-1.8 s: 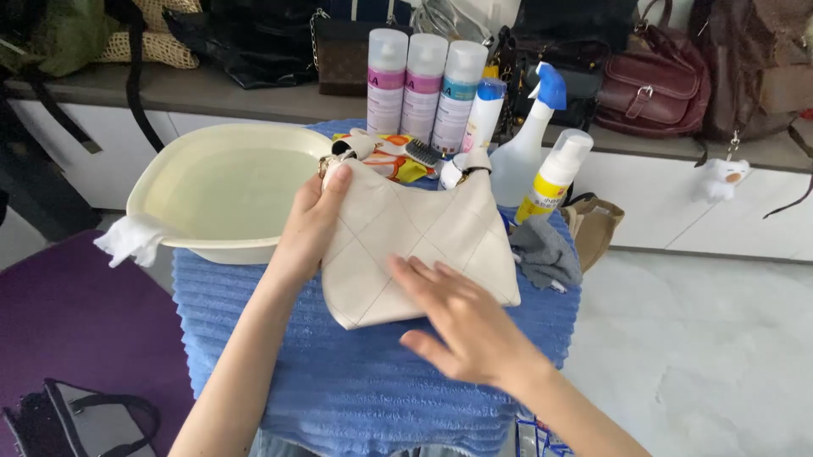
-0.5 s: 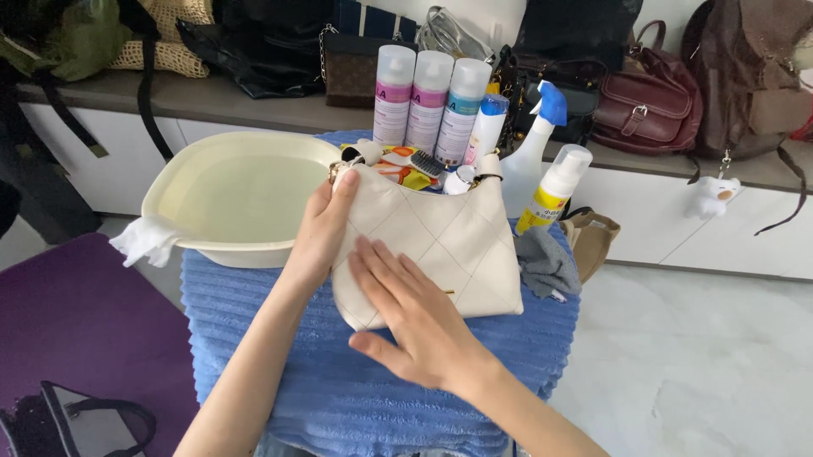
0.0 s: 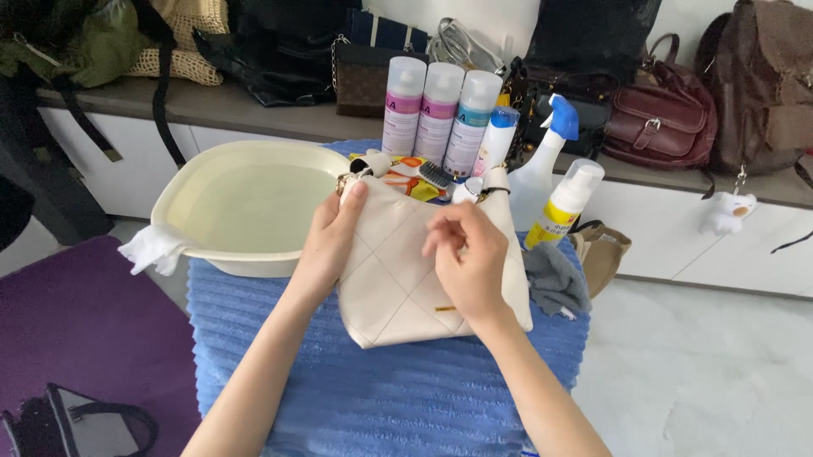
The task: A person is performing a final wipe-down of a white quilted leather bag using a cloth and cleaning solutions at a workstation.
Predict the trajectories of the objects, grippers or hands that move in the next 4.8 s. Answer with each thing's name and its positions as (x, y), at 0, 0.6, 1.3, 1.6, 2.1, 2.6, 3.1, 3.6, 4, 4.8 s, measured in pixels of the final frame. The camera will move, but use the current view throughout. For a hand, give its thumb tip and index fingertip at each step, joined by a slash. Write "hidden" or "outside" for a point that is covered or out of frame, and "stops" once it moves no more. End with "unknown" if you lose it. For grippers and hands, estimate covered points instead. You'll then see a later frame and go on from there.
left hand: (362, 178)/(371, 201) (365, 175)/(374, 204) (361, 185)/(364, 209) (359, 183)/(378, 202) (371, 192)/(381, 191) (405, 218)/(378, 199) (375, 176)/(378, 195) (395, 207)/(375, 199) (369, 186)/(369, 195) (372, 192)/(375, 189)
right hand: (445, 223)/(432, 230) (383, 263)/(360, 230) (349, 290)/(383, 223) (350, 294)/(370, 224) (375, 268)/(393, 199) (413, 249)/(443, 185) (410, 266)/(414, 203) (384, 281)/(379, 223) (353, 356)/(341, 282) (382, 350)/(397, 251)

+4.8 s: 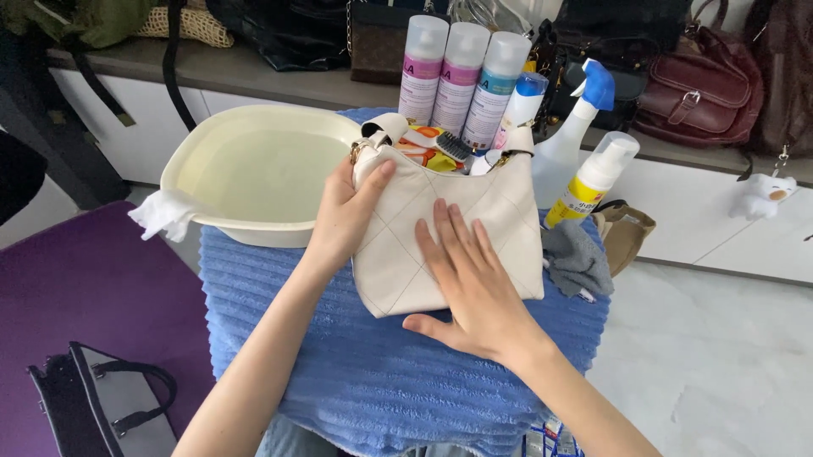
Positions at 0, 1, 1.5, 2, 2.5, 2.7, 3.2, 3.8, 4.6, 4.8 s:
white quilted leather bag: (447, 235) (444, 237) (448, 239) (456, 329) (455, 339) (451, 342) (458, 339) (458, 323) stops
left hand: (390, 160)/(394, 157) (390, 161)/(391, 163) (421, 183)/(388, 167) (344, 260)/(368, 259) (364, 295)/(351, 268) (357, 300)/(292, 271) (455, 418)/(426, 380) (438, 391)/(414, 352) (435, 395)/(418, 361) (436, 395)/(418, 361)
right hand: (397, 324)/(415, 224) (373, 362)/(411, 257) (551, 258)/(516, 231) (548, 267)/(540, 272) (531, 277)/(517, 263) (541, 225)/(523, 219) (493, 135)/(488, 164) (486, 138)/(492, 141) (504, 274)/(510, 301) (487, 317)/(518, 330)

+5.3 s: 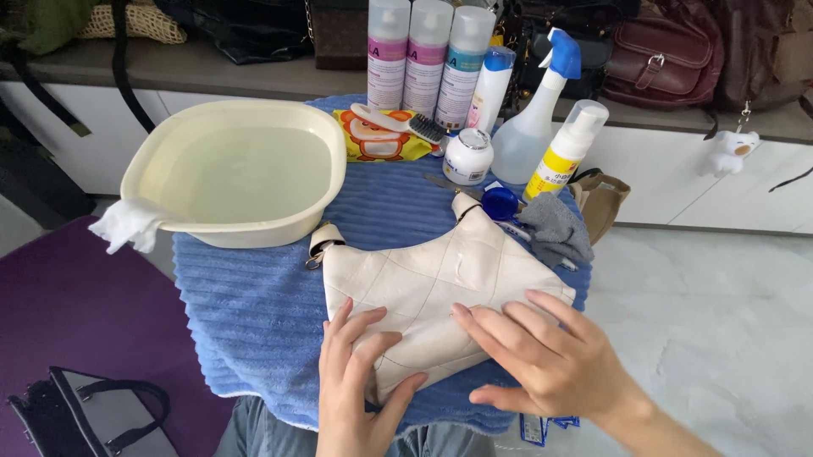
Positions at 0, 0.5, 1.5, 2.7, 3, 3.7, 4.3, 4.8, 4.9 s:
left hand: (421, 373)/(401, 346) (406, 362)/(393, 334) (403, 364)/(396, 338) (406, 362)/(397, 335) (405, 363)/(396, 336) (374, 314)/(379, 316) (362, 311)/(375, 320) (358, 311)/(375, 315) (356, 310)/(374, 312)
right hand: (470, 402)/(459, 311) (423, 445)/(437, 328) (485, 298)/(466, 306) (455, 246)/(463, 218) (450, 243)/(454, 241) (448, 380)/(451, 307) (495, 350)/(466, 301) (470, 344)/(464, 291) (427, 349)/(462, 281)

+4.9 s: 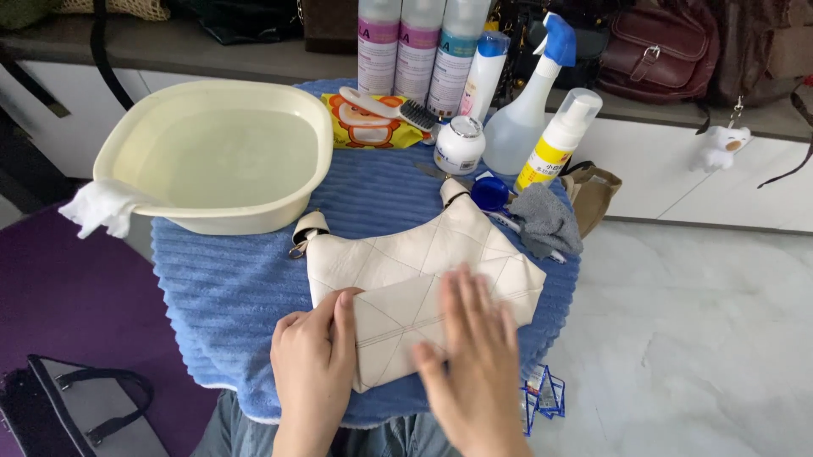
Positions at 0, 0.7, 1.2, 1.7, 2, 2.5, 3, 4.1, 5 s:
left hand: (343, 298)/(362, 300) (347, 303)/(365, 301) (347, 307)/(366, 301) (349, 312)/(367, 303) stops
right hand: (414, 339)/(451, 270) (408, 350)/(437, 264) (485, 329)/(484, 274) (510, 360)/(450, 304) (551, 323)/(481, 281) outside/(334, 363) (354, 415)/(386, 302) (412, 355)/(432, 284) (387, 400)/(387, 306)

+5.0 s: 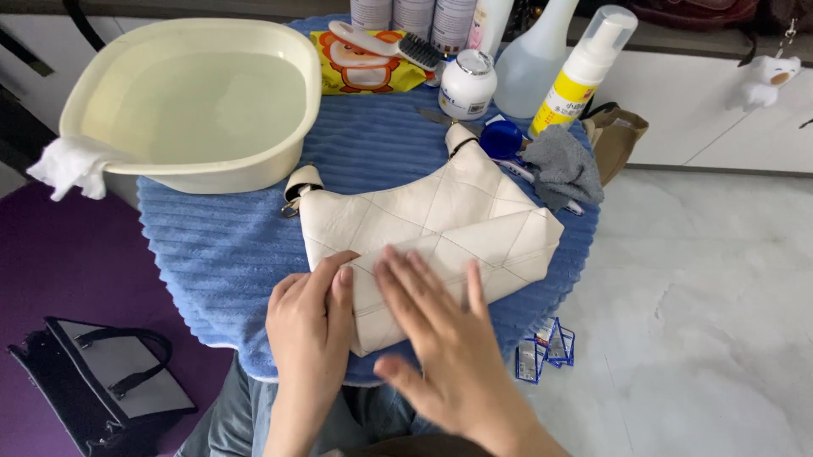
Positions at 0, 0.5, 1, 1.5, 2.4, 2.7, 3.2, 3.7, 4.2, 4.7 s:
right hand: (378, 365)/(378, 266) (377, 353)/(364, 258) (371, 350)/(400, 251) (451, 306)/(499, 231) (415, 337)/(420, 257) (412, 336)/(479, 266) (336, 412)/(353, 291) (378, 371)/(382, 267) (425, 301)/(467, 209) (453, 309)/(452, 233)

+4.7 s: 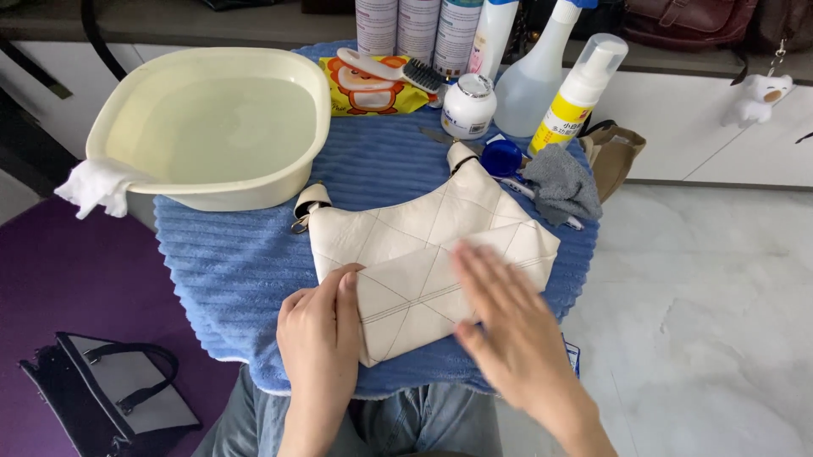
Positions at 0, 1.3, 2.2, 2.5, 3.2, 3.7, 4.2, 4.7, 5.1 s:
white quilted leather bag: (429, 263) (428, 263) (427, 259) (425, 258) (424, 259) (424, 258) (429, 258) (426, 274) (460, 237)
left hand: (345, 280)/(361, 277) (344, 281)/(361, 276) (342, 283)/(361, 275) (346, 283)/(361, 275) (347, 283)/(363, 275) (347, 289)/(365, 278) (408, 332)/(393, 296) (330, 293)/(336, 298) (345, 209)/(355, 207)
right hand: (457, 323)/(456, 249) (431, 299)/(465, 229) (440, 341)/(517, 277) (440, 303)/(536, 259) (447, 272)/(490, 207) (365, 376)/(365, 267) (566, 223)/(522, 218) (515, 210)/(490, 200) (563, 222)/(559, 181)

